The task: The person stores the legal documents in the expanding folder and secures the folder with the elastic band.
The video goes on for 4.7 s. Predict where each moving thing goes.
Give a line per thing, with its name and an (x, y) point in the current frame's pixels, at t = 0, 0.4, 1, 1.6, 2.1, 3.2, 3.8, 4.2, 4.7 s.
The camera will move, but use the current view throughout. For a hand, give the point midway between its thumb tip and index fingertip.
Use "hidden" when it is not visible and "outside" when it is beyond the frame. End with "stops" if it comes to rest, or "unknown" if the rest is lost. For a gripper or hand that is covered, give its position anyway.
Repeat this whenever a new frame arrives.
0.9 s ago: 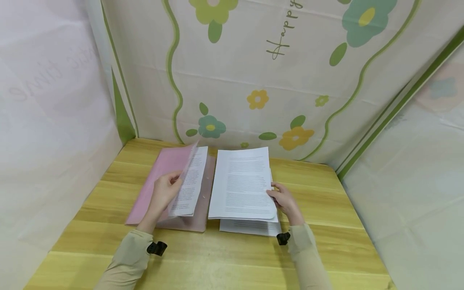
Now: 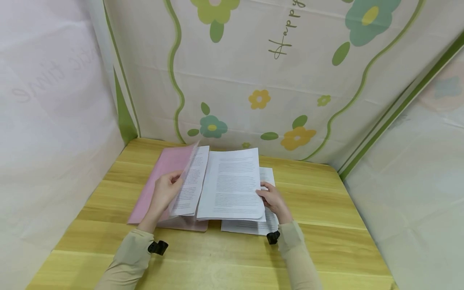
white printed document: (232, 184) (229, 184) (222, 184) (218, 184) (217, 185) (213, 185) (210, 184) stops
right hand: (255, 189) (252, 188) (247, 188) (242, 186) (244, 186) (237, 185) (229, 185) (227, 184) (222, 184)

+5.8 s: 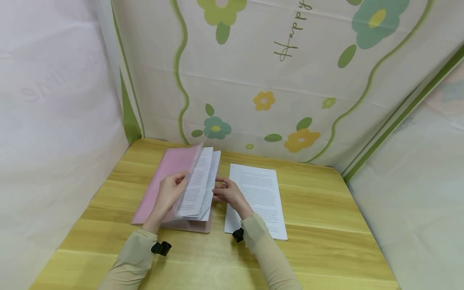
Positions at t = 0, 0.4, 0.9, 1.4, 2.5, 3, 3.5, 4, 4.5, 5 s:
right hand: (212, 186) (210, 186) (207, 187) (206, 187) (212, 190) (225, 192) (240, 195) (256, 198) (267, 199) (273, 199)

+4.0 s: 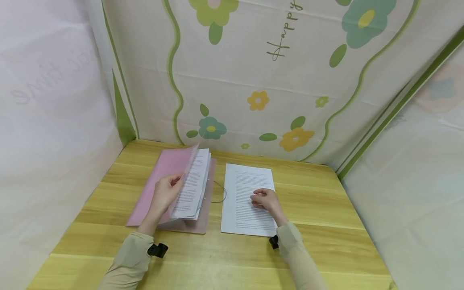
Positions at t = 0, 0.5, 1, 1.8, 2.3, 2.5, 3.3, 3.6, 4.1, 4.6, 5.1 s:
right hand: (252, 197) (262, 197) (269, 198) (273, 200) (271, 203) (271, 204) (270, 204) (271, 203) (276, 199) stops

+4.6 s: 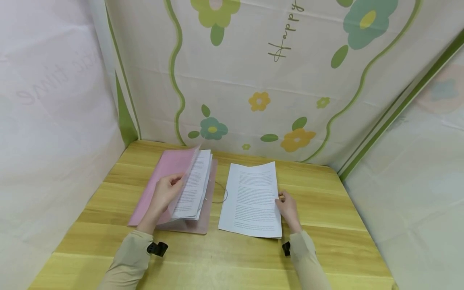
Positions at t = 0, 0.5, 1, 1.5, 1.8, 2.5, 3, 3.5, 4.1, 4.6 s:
white printed document: (252, 198) (253, 196) (260, 193) (250, 193) (244, 192) (234, 193) (236, 195) (238, 195) (238, 193) (235, 191)
right hand: (278, 199) (279, 201) (286, 199) (275, 198) (270, 197) (259, 197) (261, 197) (263, 198) (262, 197) (259, 195)

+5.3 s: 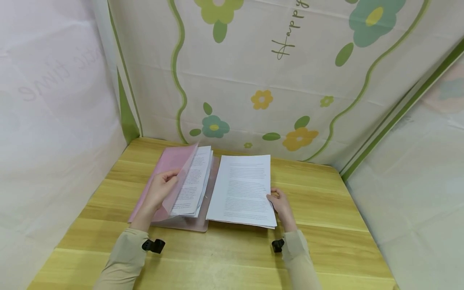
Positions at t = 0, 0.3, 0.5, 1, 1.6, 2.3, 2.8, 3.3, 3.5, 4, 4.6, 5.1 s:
white printed document: (244, 189) (241, 192) (241, 192) (239, 191) (236, 190) (234, 188) (232, 185) (238, 183) (239, 182) (240, 183) (238, 187) (240, 188)
right hand: (267, 195) (265, 197) (266, 197) (264, 195) (260, 194) (258, 192) (256, 189) (263, 187) (264, 187) (265, 186) (262, 192) (264, 194)

